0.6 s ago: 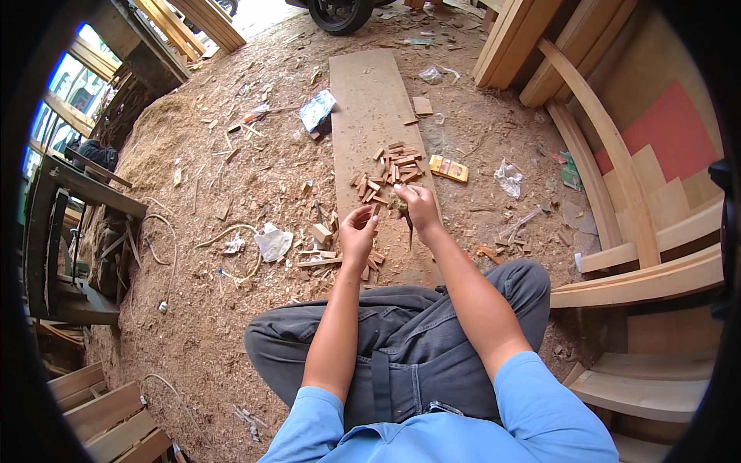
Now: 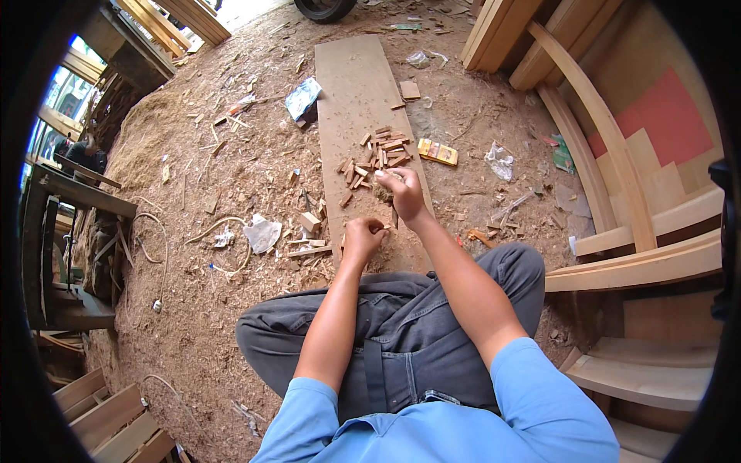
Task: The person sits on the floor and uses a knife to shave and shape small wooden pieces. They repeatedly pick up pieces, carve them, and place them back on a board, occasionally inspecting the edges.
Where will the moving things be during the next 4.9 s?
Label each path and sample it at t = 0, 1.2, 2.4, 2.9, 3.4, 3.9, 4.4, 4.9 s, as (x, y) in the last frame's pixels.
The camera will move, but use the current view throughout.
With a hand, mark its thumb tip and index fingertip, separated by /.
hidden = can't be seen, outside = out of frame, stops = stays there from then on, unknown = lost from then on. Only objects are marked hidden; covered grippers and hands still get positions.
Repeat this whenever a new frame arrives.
right hand: (380, 173)/(376, 178) (368, 184)/(367, 192) (371, 180)/(368, 189) (374, 176)/(368, 184) (370, 181)/(369, 190) (371, 182)/(367, 190) (368, 185)/(366, 193) (371, 178)/(367, 187)

